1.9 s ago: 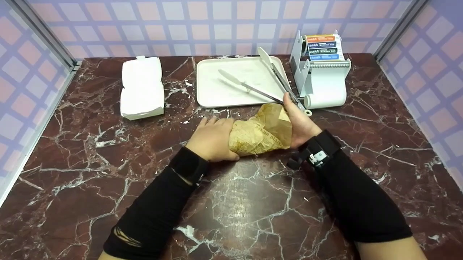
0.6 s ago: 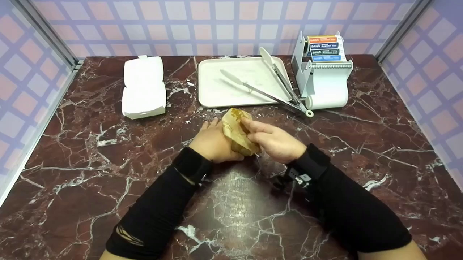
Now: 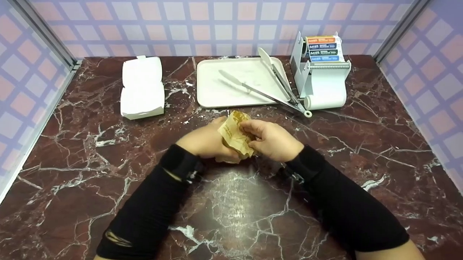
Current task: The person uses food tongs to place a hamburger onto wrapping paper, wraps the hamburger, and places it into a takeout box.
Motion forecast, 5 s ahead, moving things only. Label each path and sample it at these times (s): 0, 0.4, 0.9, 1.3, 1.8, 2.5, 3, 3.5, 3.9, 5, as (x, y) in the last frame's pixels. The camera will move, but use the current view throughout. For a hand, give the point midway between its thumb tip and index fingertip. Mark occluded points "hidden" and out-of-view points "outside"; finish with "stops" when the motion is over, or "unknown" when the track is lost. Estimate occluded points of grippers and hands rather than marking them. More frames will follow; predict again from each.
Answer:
hamburger wrapped in yellow-brown paper: (237, 137) (238, 135) (240, 137) (239, 139) (239, 139) (239, 141) (239, 143) (239, 144) (244, 144) (247, 140)
left hand: (238, 140) (241, 135) (239, 132) (227, 128) (228, 131) (226, 132) (226, 134) (225, 134) (238, 137) (253, 146)
right hand: (242, 132) (239, 134) (238, 137) (237, 137) (237, 137) (239, 135) (242, 138) (242, 138) (242, 138) (244, 142)

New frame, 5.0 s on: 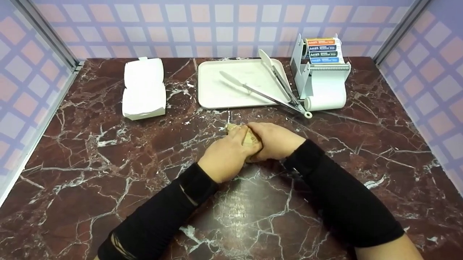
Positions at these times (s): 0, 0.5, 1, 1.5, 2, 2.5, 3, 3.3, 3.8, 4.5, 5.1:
right hand: (244, 143) (247, 141) (265, 120) (330, 84) (335, 85) (338, 83) (338, 85) (337, 88) (336, 89) (336, 91) (335, 94)

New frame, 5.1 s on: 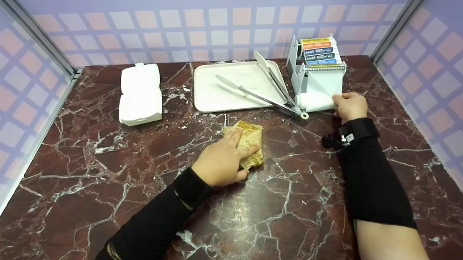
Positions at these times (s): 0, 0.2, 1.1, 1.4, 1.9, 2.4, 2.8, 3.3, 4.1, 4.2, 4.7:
yellow sticker label: (323, 66) (323, 66) (323, 66) (323, 66) (323, 66) (321, 68) (322, 67) (330, 65) (303, 80) (281, 95) (254, 120)
right hand: (332, 94) (331, 94) (331, 98) (331, 98) (335, 74) (319, 66) (321, 65) (326, 60) (295, 81) (280, 92) (253, 116)

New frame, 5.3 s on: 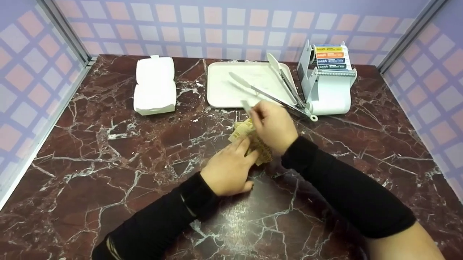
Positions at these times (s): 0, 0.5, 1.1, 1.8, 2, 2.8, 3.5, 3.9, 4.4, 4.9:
yellow sticker label: (250, 112) hidden hidden hidden hidden (226, 134) (233, 133) (235, 132) stops
left hand: (254, 164) (251, 167) (250, 168) (249, 169) (249, 169) (250, 169) (250, 160) (225, 123) (227, 129) (229, 135)
right hand: (250, 112) (238, 122) (235, 127) (235, 127) (234, 129) (230, 131) (246, 146) unknown

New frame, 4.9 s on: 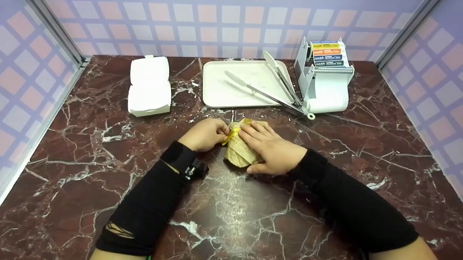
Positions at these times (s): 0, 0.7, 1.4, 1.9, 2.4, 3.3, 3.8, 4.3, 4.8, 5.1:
hamburger wrapped in yellow-brown paper: (242, 144) hidden hidden hidden (243, 143) (246, 142) (249, 142) (277, 140) stops
yellow sticker label: (233, 134) (234, 131) (233, 133) (236, 131) (237, 130) (243, 128) (247, 129) (274, 127) (278, 126) (278, 126)
left hand: (226, 135) (226, 135) (225, 137) (227, 138) (228, 130) (239, 135) (236, 130) (147, 102) (141, 118) (146, 120)

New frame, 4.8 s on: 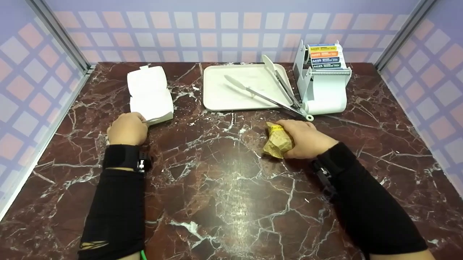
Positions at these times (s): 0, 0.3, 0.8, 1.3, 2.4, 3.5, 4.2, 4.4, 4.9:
hamburger wrapped in yellow-brown paper: (279, 140) (279, 140) (282, 140) (286, 139) (293, 137) (294, 137) (294, 135) (293, 130) (271, 128)
white clamshell takeout box: (150, 94) (150, 96) (149, 109) (182, 130) (232, 140) (252, 128) (251, 125) stops
yellow sticker label: (276, 128) (277, 128) (280, 127) (284, 126) (291, 124) (292, 124) (293, 122) (293, 117) (271, 116)
left hand: (144, 121) (148, 123) (169, 137) (210, 155) (238, 172) (235, 160) (236, 151) stops
right hand: (277, 138) (277, 138) (281, 137) (285, 135) (293, 134) (294, 134) (294, 131) (293, 127) (268, 127)

